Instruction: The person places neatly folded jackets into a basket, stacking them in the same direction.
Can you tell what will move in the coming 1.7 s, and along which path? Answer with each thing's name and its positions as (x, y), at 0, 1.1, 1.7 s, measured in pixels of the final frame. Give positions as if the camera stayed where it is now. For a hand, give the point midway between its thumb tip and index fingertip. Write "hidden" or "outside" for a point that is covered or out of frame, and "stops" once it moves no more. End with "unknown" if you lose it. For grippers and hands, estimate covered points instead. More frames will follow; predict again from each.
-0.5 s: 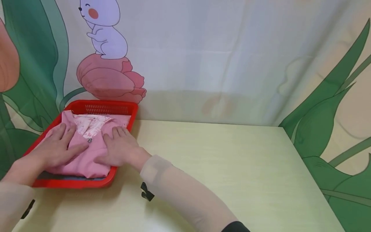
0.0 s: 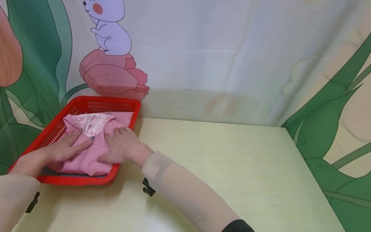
left hand: (93, 135) (97, 127) unknown
right hand: (106, 142) (98, 142) unknown

